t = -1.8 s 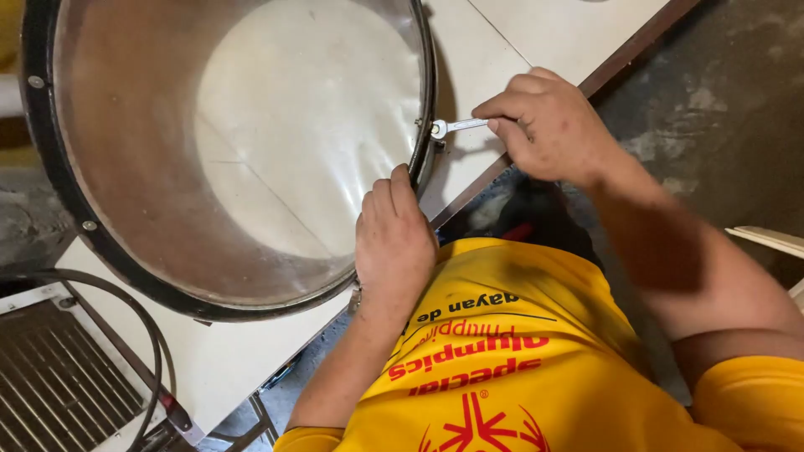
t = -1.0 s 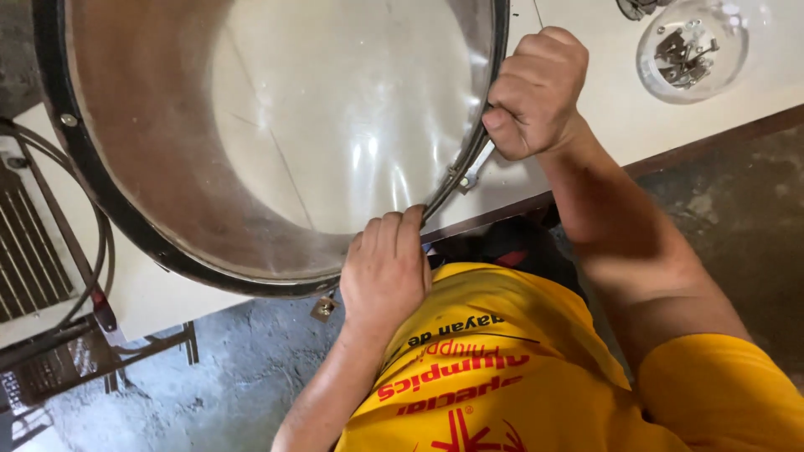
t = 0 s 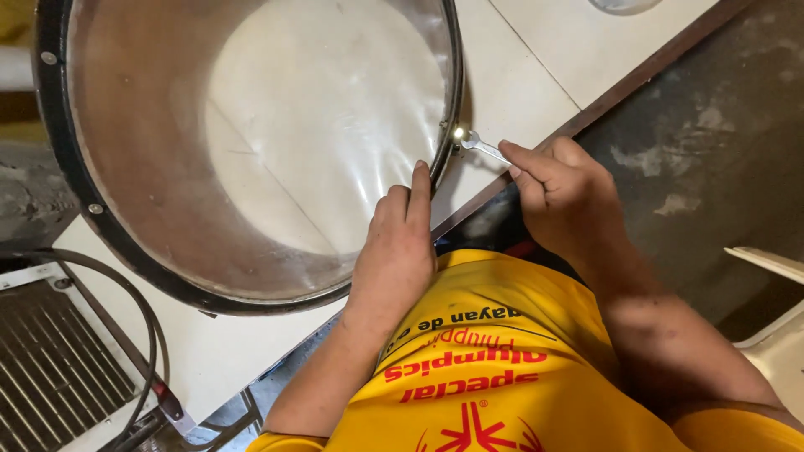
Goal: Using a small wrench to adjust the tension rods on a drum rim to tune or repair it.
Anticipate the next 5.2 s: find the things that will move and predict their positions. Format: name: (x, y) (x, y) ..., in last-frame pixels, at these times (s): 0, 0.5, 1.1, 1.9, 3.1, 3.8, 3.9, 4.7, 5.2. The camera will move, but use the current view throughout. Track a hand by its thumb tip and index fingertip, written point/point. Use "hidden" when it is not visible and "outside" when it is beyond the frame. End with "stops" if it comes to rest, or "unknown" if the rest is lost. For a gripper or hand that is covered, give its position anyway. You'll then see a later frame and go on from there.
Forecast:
small silver open-end wrench: (494, 152) (477, 170) (494, 153) (496, 133) (505, 118) (486, 106) (487, 108) (516, 133) (467, 127)
large drum with clear head and black rim: (249, 107) (244, 112) (236, 116) (243, 118) (239, 134) (244, 128) (246, 127) (241, 141) (237, 140)
left hand: (411, 226)/(421, 163) (408, 227)/(421, 167) (407, 222)/(418, 169) (410, 230)/(419, 171) (393, 245)/(415, 172) (407, 229)/(419, 172) (410, 227)/(421, 172) (400, 231)/(417, 174) (399, 232)/(416, 173)
right hand: (521, 163)/(506, 142) (490, 202)/(480, 162) (516, 168)/(496, 147) (515, 136)/(507, 139) (523, 118)/(515, 118) (498, 89)/(493, 98) (499, 92)/(491, 101) (505, 159)/(514, 140) (462, 133)/(459, 131)

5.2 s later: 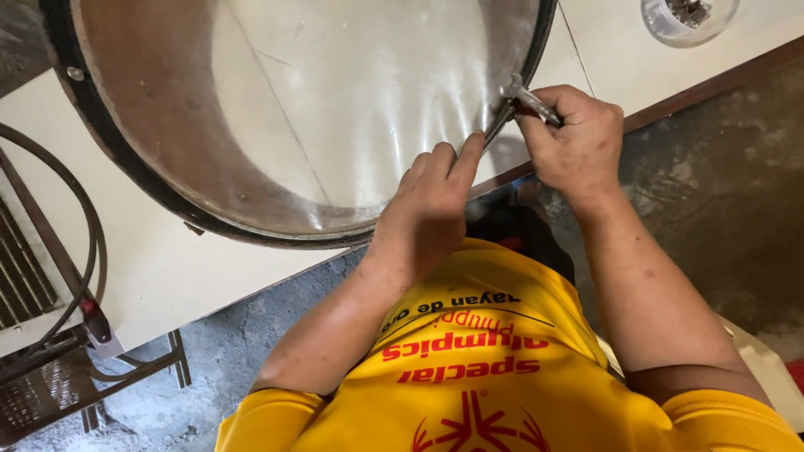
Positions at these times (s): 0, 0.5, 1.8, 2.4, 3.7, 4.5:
small silver open-end wrench: (533, 102) (557, 125) (528, 140) (564, 111) (554, 104) (553, 139)
left hand: (436, 191)/(476, 133) (430, 209)/(477, 133) (445, 190)/(483, 130) (430, 207)/(477, 133) stops
right hand: (525, 108)/(523, 104) (577, 124)/(568, 129) (540, 170)/(519, 161) (593, 130)/(572, 116) (588, 101)/(566, 107) (568, 162)/(550, 171)

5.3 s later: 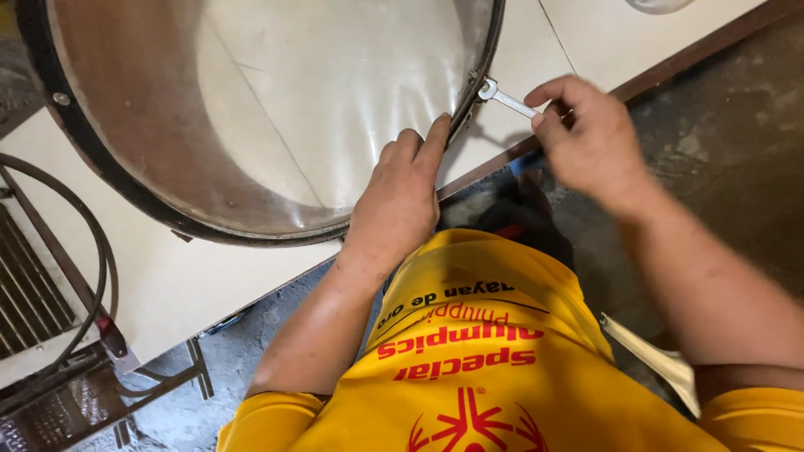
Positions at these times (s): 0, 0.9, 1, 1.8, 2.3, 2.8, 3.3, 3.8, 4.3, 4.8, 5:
small silver open-end wrench: (516, 105) (539, 63) (525, 90) (496, 128) (514, 95) (530, 20) (526, 92) (496, 111) (515, 94) (523, 34) (527, 69)
large drum with clear head and black rim: (260, 40) (273, 18) (270, 20) (262, 38) (258, 35) (285, 34) (267, 35) (261, 44) (263, 42) (285, 28) (282, 17)
left hand: (418, 183)/(444, 116) (417, 178)/(446, 110) (419, 173)/(446, 109) (417, 167)/(446, 113) (413, 167)/(446, 108) (424, 175)/(447, 109) (423, 162)/(450, 113) (417, 168)/(445, 112) stops
right hand: (541, 118)/(532, 102) (586, 57)/(549, 46) (552, 100)/(537, 87) (508, 175)/(504, 117) (531, 106)/(518, 97) (580, 7)/(523, 12) (553, 104)/(531, 97) (513, 172)/(502, 116) (550, 116)/(518, 94) (570, 8)/(522, 26) (582, 83)/(540, 65)

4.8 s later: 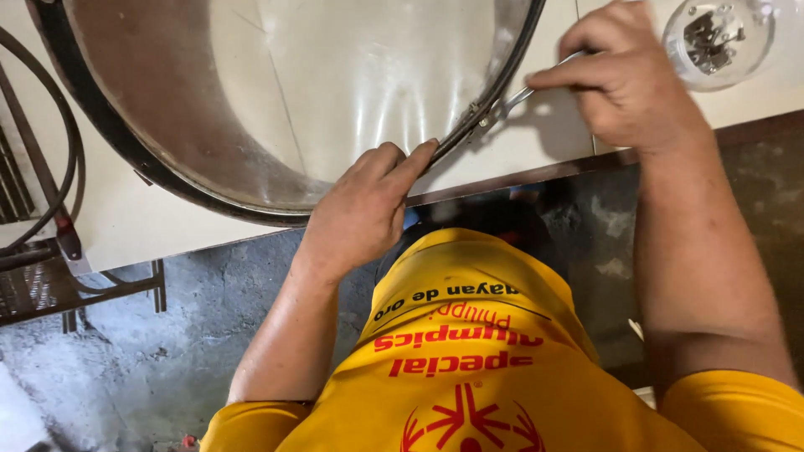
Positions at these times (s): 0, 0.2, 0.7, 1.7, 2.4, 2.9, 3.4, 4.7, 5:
small silver open-end wrench: (533, 88) (526, 123) (503, 160) (526, 103) (529, 133) (517, 137) (518, 133) (566, 81) (536, 119)
large drum with clear head and black rim: (283, 20) (283, 8) (262, 16) (271, 10) (263, 1) (242, 21) (233, 16) (310, 60) (350, 66)
left hand: (389, 197)/(433, 141) (390, 196)/(432, 143) (389, 200)/(428, 145) (400, 194)/(433, 142) (397, 194)/(428, 143) (381, 185)/(423, 146) (375, 181)/(417, 147) (424, 182)/(432, 139) (490, 152)/(459, 114)
right hand: (585, 78)/(532, 80) (573, 155)/(540, 124) (531, 201)/(507, 159) (557, 120)/(529, 98) (568, 141)/(530, 133) (545, 155)/(521, 143) (542, 155)/(527, 135) (587, 83)/(574, 63) (568, 124)/(547, 113)

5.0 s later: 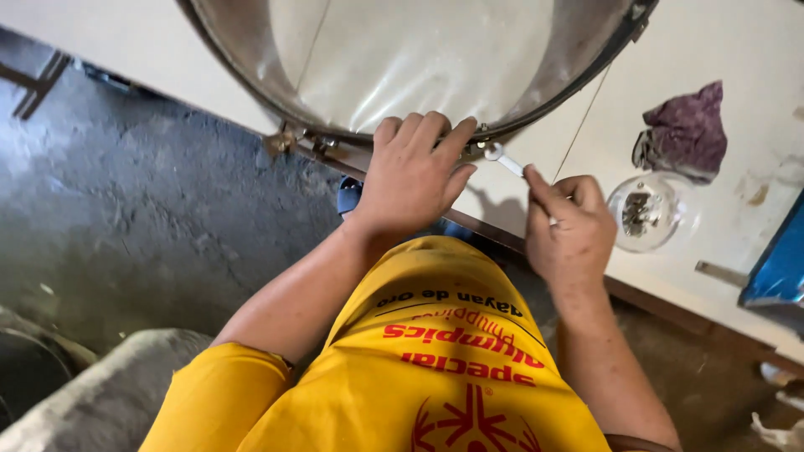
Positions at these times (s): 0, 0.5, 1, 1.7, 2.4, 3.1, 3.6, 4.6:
small silver open-end wrench: (518, 171) (497, 173) (503, 166) (520, 173) (496, 174) (523, 139) (508, 170) (523, 138)
large drum with clear head and black rim: (421, 19) (434, 38) (431, 41) (437, 43) (402, 18) (404, 28) (395, 15) (394, 22)
left hand: (474, 169)/(473, 123) (485, 163)/(473, 128) (486, 159)/(473, 127) (486, 160)/(473, 129) (473, 158)/(476, 129) (481, 155)/(473, 124) (470, 154)/(477, 121) (487, 160)/(479, 118)
right hand: (535, 191)/(528, 171) (521, 216)/(505, 177) (531, 205)/(510, 169) (548, 194)/(533, 180) (514, 209)/(504, 179) (574, 147)/(527, 131) (536, 201)/(518, 173) (565, 148)/(524, 131)

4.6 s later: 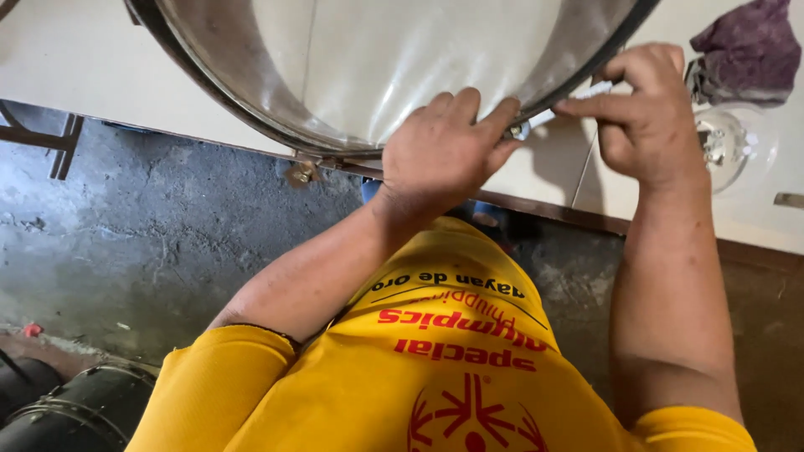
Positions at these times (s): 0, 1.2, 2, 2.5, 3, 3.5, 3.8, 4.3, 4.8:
small silver open-end wrench: (558, 109) (555, 126) (551, 167) (548, 135) (551, 151) (555, 170) (545, 173) (540, 168) (541, 153)
large drum with clear head and black rim: (392, 19) outside outside outside outside outside outside outside outside
right hand: (609, 111)/(558, 103) (603, 147)/(554, 124) (572, 192)/(556, 157) (585, 157)/(547, 132) unknown

